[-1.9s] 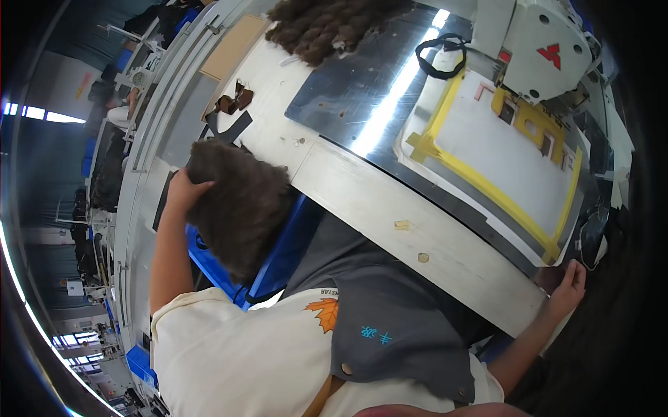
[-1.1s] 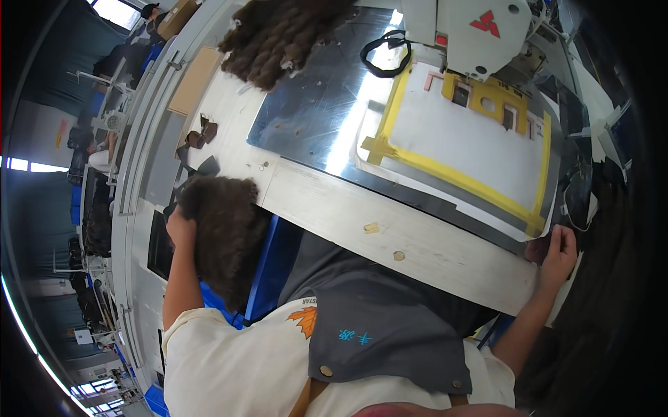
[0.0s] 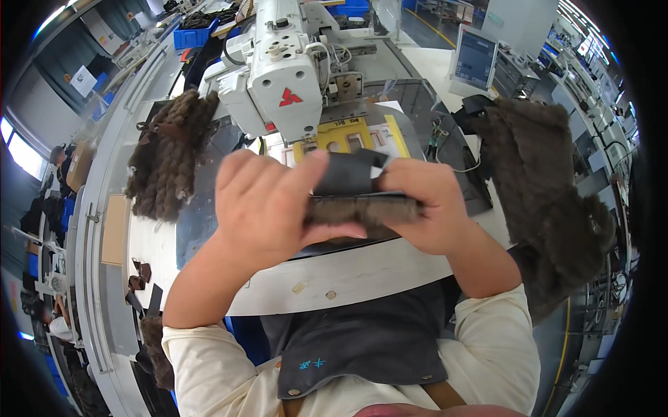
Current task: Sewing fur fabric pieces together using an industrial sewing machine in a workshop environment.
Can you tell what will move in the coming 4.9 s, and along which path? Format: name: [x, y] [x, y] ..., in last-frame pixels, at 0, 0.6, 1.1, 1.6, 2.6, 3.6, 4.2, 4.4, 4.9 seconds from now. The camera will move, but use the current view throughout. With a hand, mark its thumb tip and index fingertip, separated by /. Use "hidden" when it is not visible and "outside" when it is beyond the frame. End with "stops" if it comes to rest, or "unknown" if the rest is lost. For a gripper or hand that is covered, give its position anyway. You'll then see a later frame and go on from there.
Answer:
brown fur panel with black straps: [360, 206] [349, 232] [359, 254] [357, 247] [357, 225] [347, 212] stops
left hand: [349, 232]/[313, 150] [299, 202]/[281, 170] [308, 183]/[301, 158] [291, 167]/[284, 151] [293, 198]/[285, 189] [288, 184]/[289, 170] [288, 179]/[284, 162] [291, 186]/[289, 165] [284, 187]/[286, 165]
right hand: [370, 216]/[372, 191] [403, 197]/[402, 175] [355, 166]/[355, 166] [388, 148]/[402, 151] [400, 179]/[403, 170] [385, 167]/[385, 155] [386, 158]/[383, 141] [389, 161]/[385, 142] [385, 161]/[380, 147]

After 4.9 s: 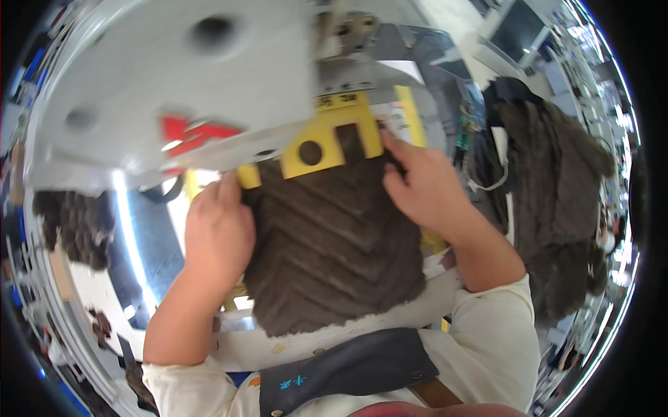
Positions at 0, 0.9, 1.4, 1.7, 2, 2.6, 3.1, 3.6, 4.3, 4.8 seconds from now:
brown fur panel with black straps: [334, 242] [337, 244] [329, 239] [331, 227] [325, 227] [325, 237] [342, 294] stops
twisted brown fur strip: hidden hidden hidden hidden [81, 167] [85, 226] [269, 223] [321, 245] [325, 282] [367, 284]
left hand: [232, 208]/[230, 169] [232, 195]/[228, 153] [235, 194]/[229, 153] [184, 173]/[178, 154] [81, 186]/[73, 191] [99, 260]/[104, 257] [273, 224]/[282, 216] [291, 241]/[277, 197] [342, 314]/[329, 298] [342, 285]/[340, 280]
right hand: [393, 167]/[385, 138] [392, 155]/[380, 125] [393, 149]/[382, 120] [394, 154]/[385, 125] [389, 152]/[382, 121] [382, 166]/[383, 130] [358, 272]/[332, 230] [366, 269]/[365, 225] [355, 282]/[352, 263] [372, 318]/[358, 284]

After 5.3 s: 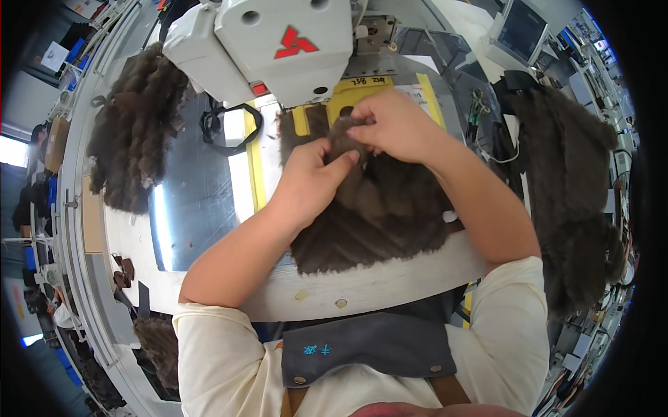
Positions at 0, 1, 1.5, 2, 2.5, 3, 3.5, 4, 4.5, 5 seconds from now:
brown fur panel with black straps: [376, 203] [364, 209] [359, 206] [359, 204] [354, 200] [357, 199] [357, 200] [364, 201] [364, 201] [363, 191]
twisted brown fur strip: [360, 186] [364, 180] [363, 178] [365, 171] [365, 179] [366, 178] [370, 183] [371, 181] [373, 178] [371, 162]
left hand: [355, 159]/[356, 158] [304, 149]/[321, 131] [305, 142]/[311, 133] [299, 144]/[306, 133] [303, 145]/[312, 132] [302, 147]/[312, 131] [309, 164]/[323, 137] [306, 163]/[323, 137] [301, 171]/[327, 133] [322, 172]/[326, 121]
right hand: [348, 133]/[358, 131] [316, 113]/[327, 98] [327, 106]/[332, 109] [345, 124]/[330, 111] [346, 140]/[333, 129] [347, 138]/[341, 130] [346, 135]/[333, 125] [348, 128]/[334, 123] [347, 121]/[330, 117] [350, 107]/[330, 105]

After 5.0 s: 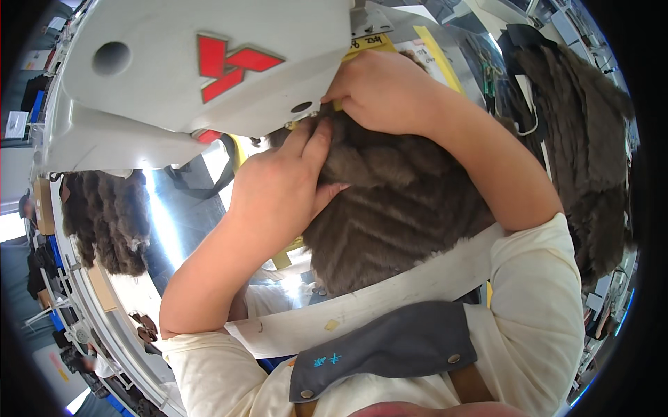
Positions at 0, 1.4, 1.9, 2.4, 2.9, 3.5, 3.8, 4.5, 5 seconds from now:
brown fur panel with black straps: [386, 203] [388, 205] [389, 212] [402, 223] [398, 224] [346, 233] stops
twisted brown fur strip: [388, 165] [346, 181] [326, 193] [324, 195] [315, 181] [408, 220] [319, 309] [306, 324] [327, 302]
left hand: [331, 187]/[324, 123] [286, 177]/[287, 116] [286, 188]/[290, 123] [298, 202]/[301, 132] [304, 204]/[297, 134] [369, 221]/[385, 175] [330, 309]/[334, 302] [298, 328]/[302, 345] [334, 313]/[333, 328]
right hand: [349, 98]/[322, 99] [348, 143]/[330, 140] [342, 161]/[338, 158] [356, 177]/[356, 176] [334, 202]/[336, 169] [470, 267]/[470, 230] [446, 350]/[423, 298] [339, 376]/[354, 365] [360, 358]/[371, 346]

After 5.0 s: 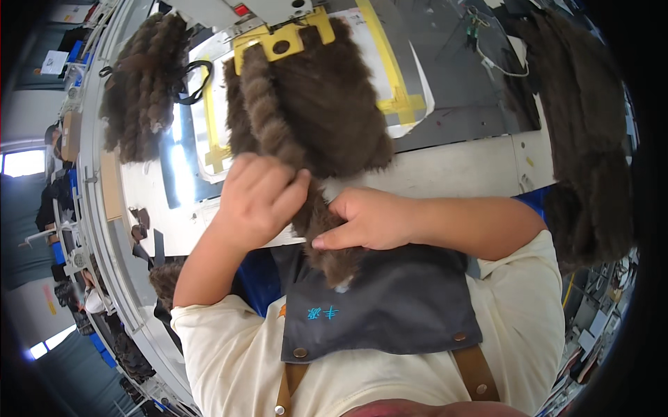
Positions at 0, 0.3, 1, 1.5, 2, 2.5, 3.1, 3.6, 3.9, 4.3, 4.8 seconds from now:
brown fur panel with black straps: [313, 104] [313, 104] [313, 104] [313, 104] [313, 104] [307, 104] [315, 98] [316, 94] [316, 97] [299, 96] [305, 97]
twisted brown fur strip: [292, 167] [286, 132] [276, 115] [273, 93] [312, 129] [311, 142] [310, 131] [309, 135] [312, 139] [313, 132] [318, 132]
left hand: [297, 182]/[290, 187] [339, 234]/[339, 187] [361, 177]/[358, 160] [342, 129]/[330, 122] [297, 107]/[326, 74] [299, 68]/[305, 61] [302, 64]/[303, 59] [300, 63]/[303, 58] [299, 65]/[304, 59] [305, 70]/[307, 55] [302, 73]/[306, 62]
right hand: [315, 245]/[333, 247] [353, 227]/[371, 216] [390, 172]/[404, 163] [355, 120]/[360, 92] [330, 54]/[334, 42] [318, 45]/[332, 33] [320, 35]/[330, 31] [313, 33]/[329, 30] [322, 34]/[331, 30] [342, 48]/[330, 45] [340, 47]/[332, 48]

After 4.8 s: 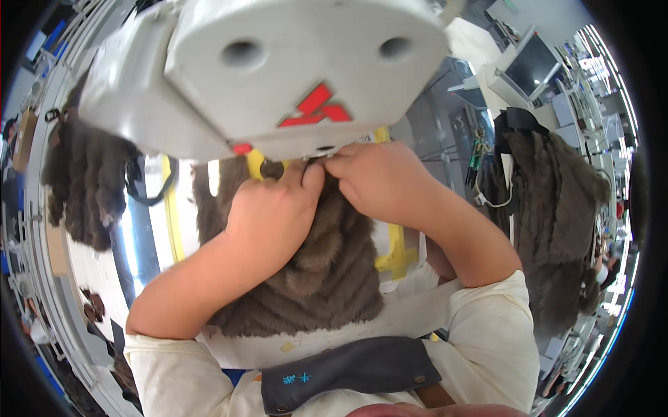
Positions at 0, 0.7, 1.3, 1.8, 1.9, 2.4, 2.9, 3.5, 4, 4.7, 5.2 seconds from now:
brown fur panel with black straps: [308, 261] [313, 270] [292, 276] [284, 274] [284, 275] [284, 262] [274, 256] [303, 254] [319, 253] [335, 256] [317, 285]
twisted brown fur strip: [308, 279] [299, 269] [305, 276] [317, 277] [319, 273] [322, 253] [309, 249] [284, 254] [281, 265] [292, 284] [260, 271]
left hand: [292, 196]/[298, 181] [286, 204]/[297, 178] [296, 228]/[317, 200] [301, 228]/[319, 193] [302, 225]/[318, 192] [299, 209]/[315, 175] [285, 211]/[296, 183] [269, 199]/[291, 177] [256, 216]/[286, 184] [264, 251]/[304, 199] [246, 240]/[284, 192]
right hand: [345, 176]/[334, 172] [339, 176]/[328, 173] [353, 171]/[331, 163] [358, 163]/[335, 155] [360, 159]/[335, 153] [361, 139]/[350, 129] [355, 145]/[341, 130] [341, 182]/[315, 166] [337, 187]/[318, 175] [337, 199]/[333, 197] [318, 196]/[310, 192]

